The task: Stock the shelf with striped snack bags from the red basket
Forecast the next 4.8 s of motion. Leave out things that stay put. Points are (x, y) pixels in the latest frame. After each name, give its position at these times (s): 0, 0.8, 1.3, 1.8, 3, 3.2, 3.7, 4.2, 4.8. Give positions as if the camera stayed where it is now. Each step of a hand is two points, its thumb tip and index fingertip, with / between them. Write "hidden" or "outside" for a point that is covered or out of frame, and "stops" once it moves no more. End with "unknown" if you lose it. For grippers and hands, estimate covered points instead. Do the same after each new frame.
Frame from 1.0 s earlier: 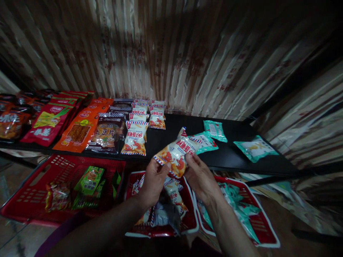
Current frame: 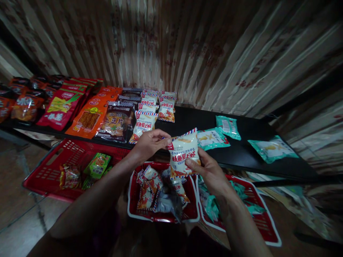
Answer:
striped white shrimp snack bag: (184, 153) (173, 147) (184, 142) (183, 142) (184, 141) (178, 147) (165, 150) (172, 149) (182, 143)
left hand: (172, 141)/(171, 139) (156, 124)/(154, 130) (170, 130)/(170, 132) (181, 144)/(174, 140) (175, 140)/(170, 138) (163, 128)/(157, 119) (159, 125)/(154, 130) (164, 128)/(159, 132) (165, 126)/(166, 129)
right hand: (185, 160)/(185, 149) (178, 165)/(181, 164) (182, 158)/(187, 159) (177, 161)/(183, 162) (188, 161)/(191, 165) (182, 164)/(185, 167) (177, 169)/(177, 169) (193, 165)/(195, 165) (185, 174)/(175, 171)

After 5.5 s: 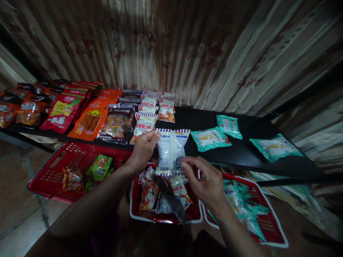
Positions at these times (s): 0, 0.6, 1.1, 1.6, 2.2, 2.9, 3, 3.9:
striped white shrimp snack bag: (171, 151) (189, 167) (192, 163) (183, 147) (193, 147) (197, 154) (194, 151) (202, 144)
left hand: (163, 134)/(160, 142) (184, 158)/(185, 156) (186, 172)/(186, 165) (178, 151)/(178, 148) (185, 155)/(185, 147) (188, 160)/(189, 154) (188, 157)/(187, 152) (184, 152)/(191, 144)
right hand: (182, 163)/(179, 160) (206, 146)/(204, 147) (210, 146)/(209, 147) (200, 150)/(195, 147) (206, 148)/(200, 144) (213, 149)/(213, 147) (211, 152)/(215, 146) (205, 154)/(198, 148)

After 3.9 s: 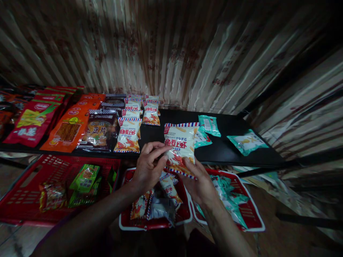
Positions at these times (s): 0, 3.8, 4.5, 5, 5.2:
striped white shrimp snack bag: (180, 148) (150, 122) stops
left hand: (166, 156)/(172, 148) (151, 174)/(156, 174) (144, 178)/(141, 175) (144, 175)/(142, 170) (140, 169)/(140, 170)
right hand: (184, 157)/(179, 151) (157, 163)/(155, 159) (147, 190)/(143, 192) (155, 181)/(152, 179) (156, 174)/(155, 170)

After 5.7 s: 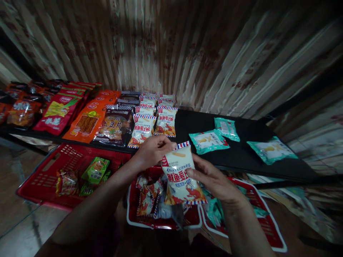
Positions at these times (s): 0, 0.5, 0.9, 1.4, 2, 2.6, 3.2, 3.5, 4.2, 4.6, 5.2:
striped white shrimp snack bag: (182, 175) (182, 159) (183, 169) (188, 166) (191, 161) (183, 133) (186, 143) (191, 144) (184, 149) (185, 146) (188, 143)
left hand: (175, 145)/(172, 151) (185, 151)/(182, 142) (186, 164)/(187, 150) (185, 168)/(185, 157) (178, 161)/(178, 163) (178, 143)/(171, 147) (181, 146)/(173, 155) (169, 133)/(161, 125) (170, 135)/(168, 137) (171, 135)/(170, 133) (168, 131)/(165, 129)
right hand: (188, 172)/(178, 154) (193, 148)/(189, 141) (190, 150)/(189, 149) (200, 144)/(199, 147) (211, 139)/(210, 140) (188, 150)/(191, 152) (194, 152)/(199, 155) (202, 152)/(205, 152) (208, 151)/(209, 151) (208, 150)/(211, 147) (208, 158)/(209, 156)

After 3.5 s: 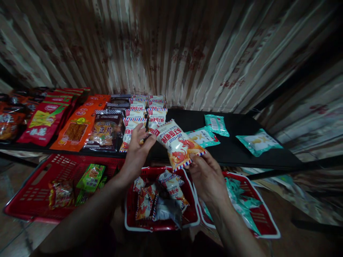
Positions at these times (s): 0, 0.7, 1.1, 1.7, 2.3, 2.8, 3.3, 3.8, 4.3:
striped white shrimp snack bag: (179, 145) (173, 151) (173, 148) (175, 145) (178, 139) (171, 141) (169, 144) (168, 147) (169, 152)
left hand: (156, 136)/(149, 128) (158, 138)/(157, 140) (158, 138)/(158, 136) (154, 135)/(152, 132) (144, 130)/(149, 129) (148, 134)/(149, 130) (149, 135)/(148, 135) (146, 134)/(146, 138) (150, 136)/(149, 141)
right hand: (189, 153)/(193, 152) (195, 151)/(196, 151) (196, 149)/(199, 146) (195, 158)/(196, 156) (200, 167)/(191, 169) (193, 165)/(188, 165) (192, 147)/(194, 150) (189, 149)/(193, 153) (190, 148)/(190, 155)

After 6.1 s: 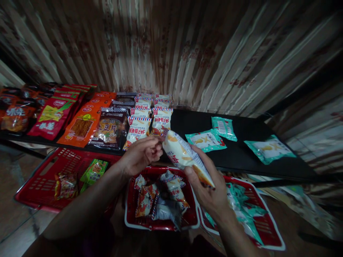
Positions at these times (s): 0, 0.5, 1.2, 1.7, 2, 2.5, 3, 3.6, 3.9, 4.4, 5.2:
striped white shrimp snack bag: (185, 157) (178, 153) (170, 132) (162, 129) (162, 129) (162, 130) (161, 129) stops
left hand: (160, 141)/(163, 140) (169, 148)/(167, 132) (165, 153)/(170, 134) (160, 149)/(160, 131) (162, 151)/(160, 133) (163, 152)/(160, 133) (163, 157)/(169, 138) (170, 156)/(169, 139) (169, 155)/(169, 138) (169, 153)/(168, 135) (144, 159)/(147, 144)
right hand: (187, 169)/(193, 147) (189, 155)/(177, 153) (175, 140)/(176, 137) (167, 137)/(170, 132) (167, 139)/(170, 134) (168, 141)/(172, 134) (177, 135)/(182, 126) (158, 105)/(158, 102) (156, 106)/(159, 103) (157, 105)/(158, 102) (133, 125)/(132, 117)

